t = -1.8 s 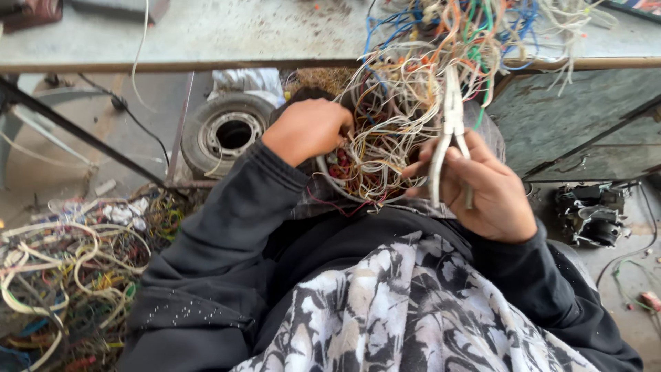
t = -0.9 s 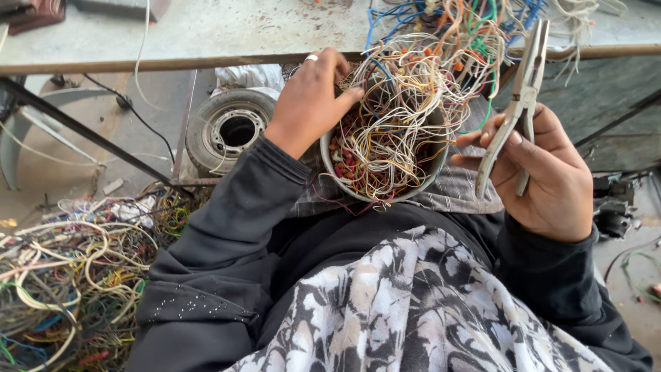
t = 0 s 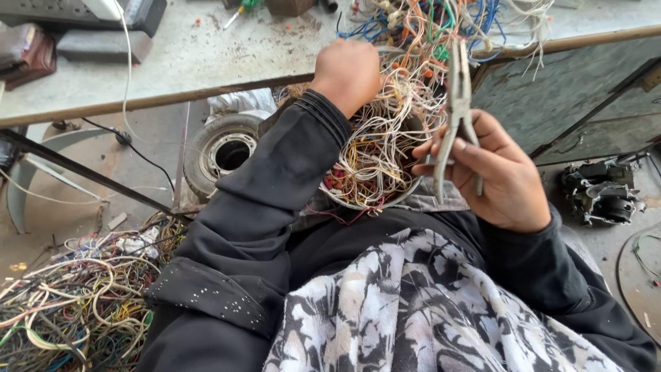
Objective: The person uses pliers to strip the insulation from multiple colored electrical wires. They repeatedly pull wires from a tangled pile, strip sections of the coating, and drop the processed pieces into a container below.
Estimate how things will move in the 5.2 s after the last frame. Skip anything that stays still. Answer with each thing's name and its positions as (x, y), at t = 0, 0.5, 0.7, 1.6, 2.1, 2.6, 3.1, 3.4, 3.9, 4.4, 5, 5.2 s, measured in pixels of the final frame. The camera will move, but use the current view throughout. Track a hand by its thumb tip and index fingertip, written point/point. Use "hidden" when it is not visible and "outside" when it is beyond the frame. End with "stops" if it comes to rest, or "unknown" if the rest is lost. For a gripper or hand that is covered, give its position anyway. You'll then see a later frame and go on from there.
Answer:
metal long-nose pliers: (458, 112) (441, 113) (436, 124) (418, 128) (380, 151) (372, 159) (374, 160) (373, 155) (379, 157) (384, 157) (390, 144) (399, 133)
tangled bunch of colored wires: (411, 72) (418, 63) (417, 66) (434, 66) (418, 64) (409, 65) stops
small white wire connector: hidden hidden hidden (388, 79) (363, 94) (358, 145) (363, 149) (361, 147) (361, 147) (368, 150) (356, 137) (345, 137)
left hand: (379, 76)/(363, 69) (386, 77)/(381, 69) (396, 73)/(388, 75) (381, 78)/(392, 68) (358, 101)/(355, 89) (359, 152)/(359, 139) (361, 158)/(361, 149) (360, 157)/(360, 148) (361, 156)/(361, 143) (365, 161)/(362, 148) (352, 143)/(353, 130) (345, 144)/(341, 134)
right hand: (463, 142)/(450, 127) (449, 144)/(433, 126) (444, 150)/(425, 134) (424, 156)/(410, 134) (393, 179)/(375, 160) (383, 183)/(372, 147) (378, 180)/(368, 145) (382, 176)/(362, 143) (393, 168)/(369, 167) (380, 177)/(375, 181) (393, 161)/(380, 167) (405, 155)/(394, 148)

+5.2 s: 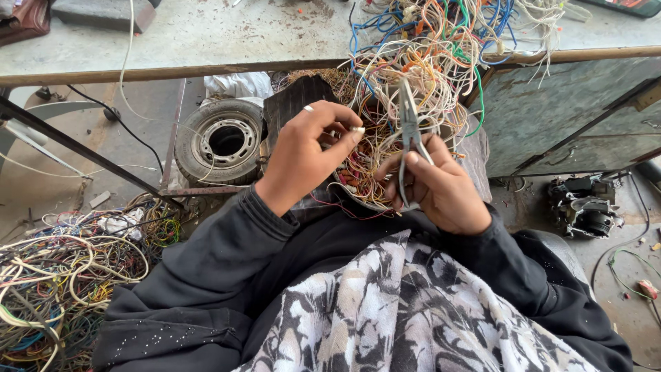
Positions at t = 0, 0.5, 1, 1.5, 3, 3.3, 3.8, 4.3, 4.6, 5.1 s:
metal long-nose pliers: (410, 131) (428, 128) (430, 132) (428, 132) (399, 145) (389, 152) (384, 161) (387, 155) (386, 158) (393, 160)
tangled bunch of colored wires: (423, 66) (423, 66) (436, 59) (437, 53) (438, 55) (428, 60) stops
small white wire connector: hidden hidden hidden hidden (390, 104) (361, 110) (370, 134) (378, 145) (378, 146) (387, 153)
left hand: (357, 138)/(353, 127) (367, 101)/(371, 89) (381, 80)/(395, 68) (395, 80)/(396, 72) (391, 110)/(389, 95) (354, 111)/(346, 109) (365, 139)/(362, 131) (372, 150)/(371, 144) (372, 151)/(372, 145) (384, 161)/(381, 151)
right hand: (414, 154)/(403, 146) (444, 155)/(429, 143) (446, 160)/(431, 148) (444, 161)/(430, 146) (413, 173)/(394, 151) (403, 181)/(385, 168) (396, 187)/(381, 177) (402, 175)/(383, 169) (393, 175)/(382, 160) (386, 184)/(375, 174)

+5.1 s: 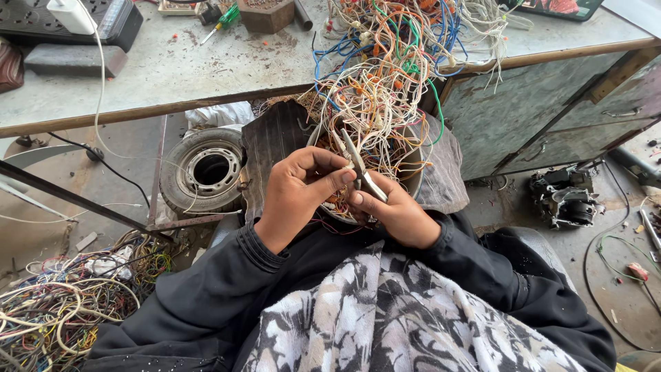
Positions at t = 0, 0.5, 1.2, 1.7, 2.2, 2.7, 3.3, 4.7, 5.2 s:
metal long-nose pliers: (360, 173) (353, 172) (366, 170) (400, 144) (426, 135) (395, 153) (357, 172) (351, 170) (370, 153)
small white wire connector: (350, 167) (343, 161) (352, 165) (321, 162) hidden hidden hidden hidden hidden
small white wire connector: hidden hidden hidden hidden hidden (347, 96) (327, 126) (333, 168) (316, 149)
left hand: (347, 175)/(345, 166) (338, 166)/(339, 158) (350, 172)/(349, 164) (327, 167)/(325, 154) (315, 106)/(315, 100) (346, 101)/(343, 89) (325, 132)/(320, 122) (335, 173)/(332, 162) (317, 155)/(314, 148)
right hand: (355, 196)/(346, 188) (353, 198)/(333, 172) (353, 195)/(354, 189) (397, 160)/(376, 152) (419, 157)/(393, 140) (393, 173)/(370, 154) (363, 189)/(341, 174) (348, 187)/(338, 181) (373, 171)/(351, 164)

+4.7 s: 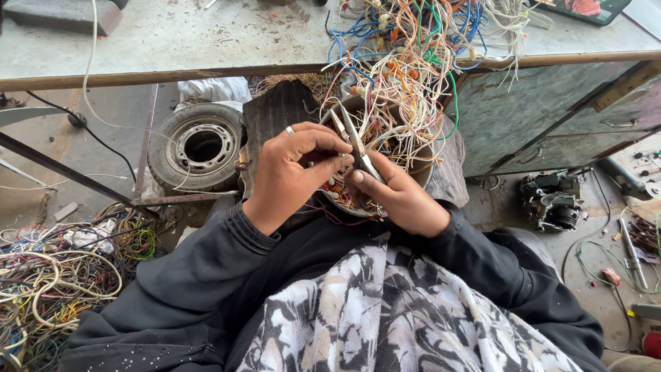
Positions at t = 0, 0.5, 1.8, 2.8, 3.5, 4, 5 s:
metal long-nose pliers: (360, 158) (383, 141) (413, 146) (378, 155) (365, 164) (371, 163) (374, 156)
small white wire connector: (345, 155) (328, 133) hidden hidden hidden hidden hidden
small orange wire connector: hidden hidden hidden (342, 89) (340, 124) (359, 154) (344, 138)
left hand: (347, 160)/(345, 148) (329, 140)/(327, 132) (357, 95)/(356, 87) (349, 96)/(349, 82) (341, 133)/(338, 119) (358, 164)/(360, 150) (339, 146)/(339, 137)
right hand: (356, 175)/(345, 168) (384, 161)/(361, 152) (412, 167)/(380, 149) (379, 174)/(356, 151) (368, 186)/(348, 160) (370, 184)/(354, 168) (371, 172)/(353, 170)

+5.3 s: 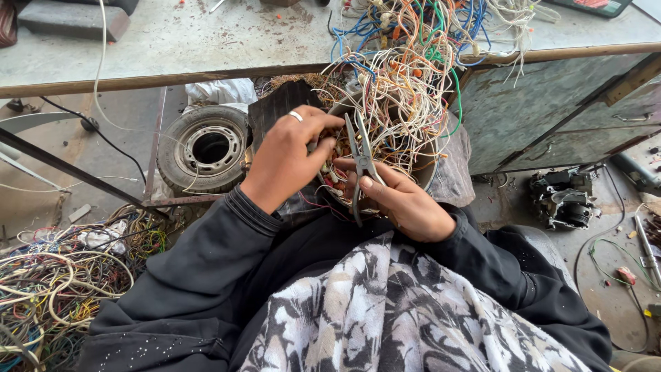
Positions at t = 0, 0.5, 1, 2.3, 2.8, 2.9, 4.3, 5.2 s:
small white wire connector: hidden hidden (357, 92) (352, 146) (358, 152) (360, 151) stops
left hand: (332, 140)/(340, 122) (352, 77)/(355, 62) (358, 88)/(365, 74) (349, 151)/(351, 138) (355, 160)/(356, 146) (358, 159)/(359, 144) stops
right hand: (365, 180)/(340, 163) (364, 181)/(340, 169) (370, 175)/(344, 166) (366, 182)/(343, 165) (368, 182)/(352, 177) (369, 180)/(354, 174) (369, 180)/(354, 163) (371, 182)/(353, 150)

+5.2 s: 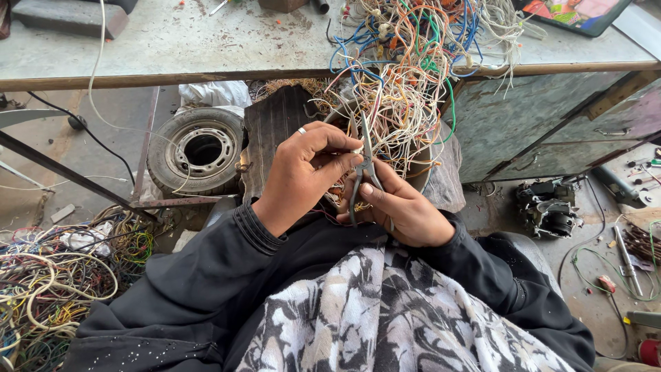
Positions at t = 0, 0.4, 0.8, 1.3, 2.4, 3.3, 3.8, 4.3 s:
metal long-nose pliers: (366, 168) (372, 166) (368, 162) (371, 157) (373, 158) (417, 137) (482, 111) (474, 123)
tangled bunch of colored wires: (403, 68) (403, 68) (403, 68) (403, 68) (403, 68) (403, 68) (403, 68) (417, 83)
small white wire connector: (357, 151) (362, 152) (357, 144) (356, 140) (361, 147) (332, 142) hidden hidden
left hand: (357, 159)/(356, 147) (359, 161)/(359, 149) (352, 150)/(354, 140) (351, 148)/(354, 136) (356, 155)/(358, 143) (330, 145)/(333, 137) (325, 141)/(330, 139) (390, 84)/(400, 75)
right hand: (368, 186)/(350, 154) (366, 177)/(357, 175) (366, 176)/(360, 167) (372, 177)/(376, 164) (375, 176)/(375, 165) (428, 151)/(412, 146) (490, 134)/(471, 146) (484, 132)/(469, 141)

